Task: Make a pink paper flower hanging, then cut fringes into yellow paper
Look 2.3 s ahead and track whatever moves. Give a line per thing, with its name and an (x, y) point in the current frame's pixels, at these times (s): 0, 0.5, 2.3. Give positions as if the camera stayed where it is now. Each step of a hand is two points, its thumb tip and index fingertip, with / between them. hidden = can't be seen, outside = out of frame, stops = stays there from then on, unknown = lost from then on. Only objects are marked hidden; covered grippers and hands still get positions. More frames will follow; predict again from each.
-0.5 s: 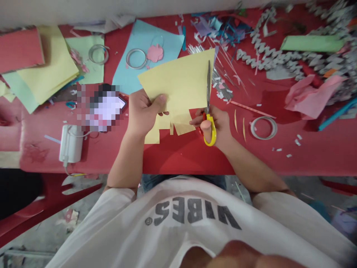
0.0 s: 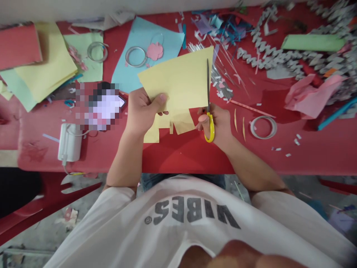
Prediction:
large yellow paper sheet: (178, 80) (165, 64) (171, 71)
yellow-handled scissors: (209, 106) (206, 108) (201, 115)
left hand: (170, 94)/(165, 100) (158, 85)/(153, 95) (163, 91)/(157, 100)
right hand: (196, 118)/(200, 117) (192, 125)/(195, 113) (195, 133)/(193, 122)

